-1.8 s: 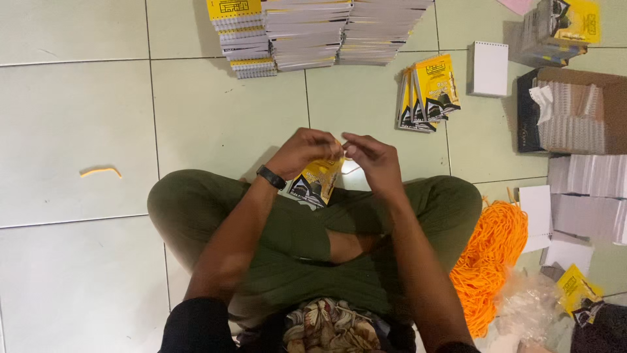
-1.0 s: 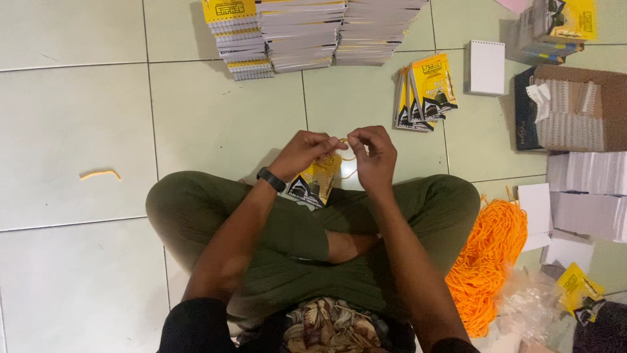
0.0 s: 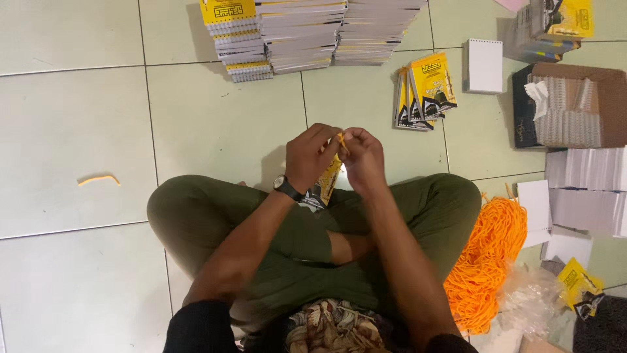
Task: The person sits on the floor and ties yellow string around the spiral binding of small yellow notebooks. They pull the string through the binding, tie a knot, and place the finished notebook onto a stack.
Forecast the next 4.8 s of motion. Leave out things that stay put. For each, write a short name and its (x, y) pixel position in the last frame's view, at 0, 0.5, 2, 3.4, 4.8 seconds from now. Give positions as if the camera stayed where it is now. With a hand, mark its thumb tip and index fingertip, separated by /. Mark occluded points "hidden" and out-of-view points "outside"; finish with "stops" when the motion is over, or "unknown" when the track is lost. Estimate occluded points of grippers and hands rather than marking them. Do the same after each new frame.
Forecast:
yellow spiral notebook: (318, 180) (318, 181) (320, 181) (319, 183) (348, 228)
yellow-orange string: (341, 141) (341, 141) (337, 143) (343, 154) (439, 169)
left hand: (336, 135)/(339, 130) (337, 138)/(344, 130) (332, 133)/(332, 134) (338, 147)/(343, 140) (350, 201)/(358, 205)
right hand: (345, 136)/(344, 136) (346, 136)/(343, 135) (340, 142)/(339, 142) (343, 142)/(342, 144) (518, 117)/(505, 126)

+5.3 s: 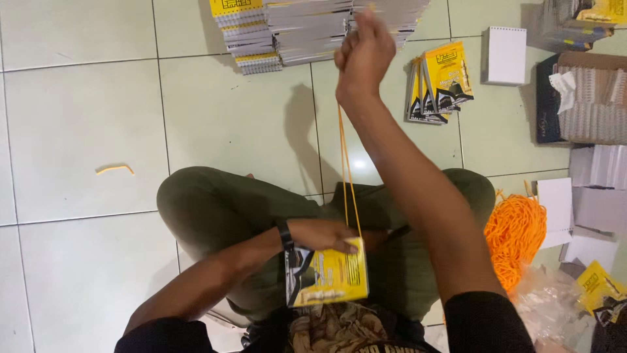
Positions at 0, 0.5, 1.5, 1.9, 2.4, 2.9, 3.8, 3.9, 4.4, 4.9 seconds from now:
yellow spiral notebook: (326, 272) (317, 196) (317, 183) (335, 159) (351, 168) (339, 181) (348, 187) (348, 185) stops
yellow-orange string: (346, 167) (342, 159) (330, 139) (343, 123) (351, 142) (336, 154) (338, 155) (341, 150) (333, 146) (330, 145)
left hand: (358, 251)/(347, 261) (323, 167)/(323, 172) (324, 150)/(327, 159) (325, 120)/(336, 123) (341, 134)/(344, 127) (338, 152)/(348, 153) (339, 152)/(343, 148) (337, 152)/(340, 149) (334, 148)/(337, 147) (331, 141)/(332, 142)

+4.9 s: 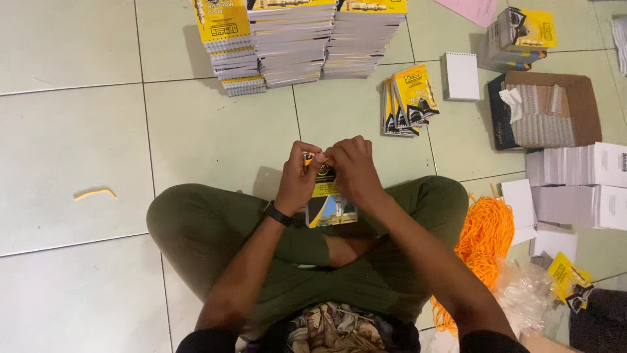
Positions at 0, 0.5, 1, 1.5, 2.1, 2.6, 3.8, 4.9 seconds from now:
yellow spiral notebook: (330, 192) (331, 178) (372, 137) (416, 93) (402, 100) (376, 137) (413, 96) (413, 96)
yellow-orange string: (315, 156) (324, 146) (362, 109) (412, 68) (406, 78) (377, 133) (419, 71) (419, 71)
small stack of strung yellow notebooks: (409, 101) (409, 101) (409, 101) (409, 101) (400, 111) (386, 111) (407, 99) (407, 99)
yellow spiral notebook: (222, 19) (222, 19) (222, 19) (222, 19) (222, 19) (222, 19) (222, 19) (330, 170)
left hand: (318, 150)/(319, 151) (304, 142)/(306, 139) (319, 149)/(306, 129) (336, 151)/(323, 140) (395, 117)/(387, 109) (361, 138)/(362, 92) (306, 122)/(291, 115) (333, 151)/(333, 148)
right hand: (332, 156)/(325, 158) (327, 161)/(348, 140) (385, 143)/(386, 133) (401, 93)/(434, 77) (394, 114)/(399, 113) (371, 140)/(377, 113) (405, 99)/(428, 95) (455, 173)/(458, 171)

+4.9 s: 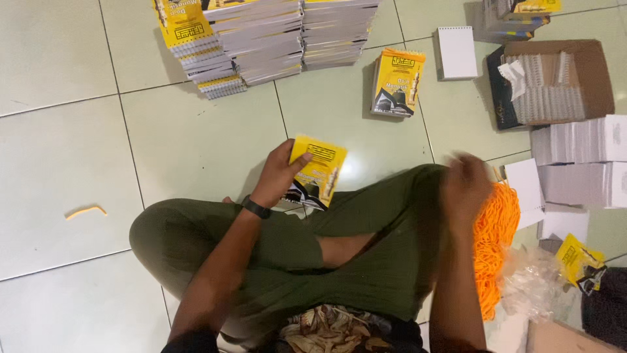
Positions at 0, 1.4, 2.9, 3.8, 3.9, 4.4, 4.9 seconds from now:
yellow spiral notebook: (313, 174) (317, 186) (284, 196) (281, 169) (285, 166) stops
yellow-orange string: hidden hidden (270, 137) (330, 146) (328, 145) (325, 153) (317, 156)
left hand: (313, 154)/(314, 150) (307, 161)/(316, 153) (293, 181)/(302, 145) (280, 148)/(284, 133) (279, 145)/(283, 128) (283, 146)/(285, 125) (286, 148)/(290, 128)
right hand: (448, 165)/(451, 162) (446, 87)/(436, 86) (301, 137)/(286, 154) (344, 133)/(341, 132) (341, 145)/(336, 142) (331, 150)/(328, 143) (318, 161)/(314, 111)

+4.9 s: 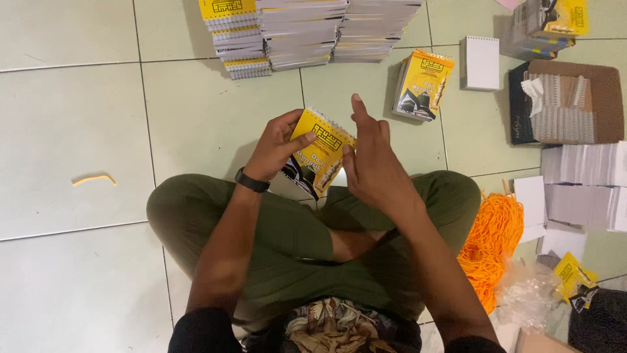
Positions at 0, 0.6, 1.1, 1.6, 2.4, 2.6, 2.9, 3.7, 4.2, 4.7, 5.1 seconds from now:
yellow-orange string: (353, 145) (361, 148) (362, 146) (365, 148) (362, 148) (361, 149) (357, 153) (361, 150) (367, 150) (365, 147) (358, 149)
right hand: (352, 151)/(357, 100) (368, 146)/(372, 116) (372, 142)/(373, 121) (370, 151)/(374, 123) (368, 152)/(367, 150) (369, 148)/(368, 149) (354, 148)/(364, 128) (366, 148)/(376, 127) (371, 154)/(379, 130) (378, 146)/(375, 148) (368, 144)/(368, 139)

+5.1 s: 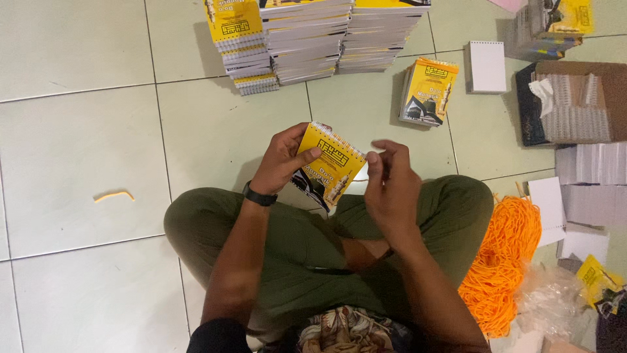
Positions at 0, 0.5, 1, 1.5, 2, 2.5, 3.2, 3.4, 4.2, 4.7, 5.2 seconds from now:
yellow spiral notebook: (326, 166) (329, 165) (327, 166) (329, 166) (327, 164) (328, 165) (328, 164) (329, 166) (326, 173) (334, 192) (336, 190)
yellow-orange string: (366, 158) (370, 158) (364, 159) (370, 162) (367, 157) (371, 161) (369, 158) (366, 163) (328, 139) (325, 147) (281, 137)
left hand: (321, 149)/(327, 129) (320, 149)/(326, 127) (323, 149)/(328, 128) (325, 151)/(330, 131) (321, 149)/(327, 129) (324, 150)/(330, 129) (322, 151)/(327, 128) (325, 152)/(330, 127) (329, 158)/(334, 121) (317, 147)/(321, 142) (200, 100)/(192, 103)
right hand: (376, 153)/(376, 148) (379, 156)/(374, 154) (363, 158)/(371, 128) (369, 168)/(375, 123) (376, 155)/(375, 149) (367, 159)/(375, 134) (378, 157)/(379, 139) (354, 164)/(375, 128) (352, 163)/(364, 132) (360, 167)/(360, 139) (353, 162)/(353, 142)

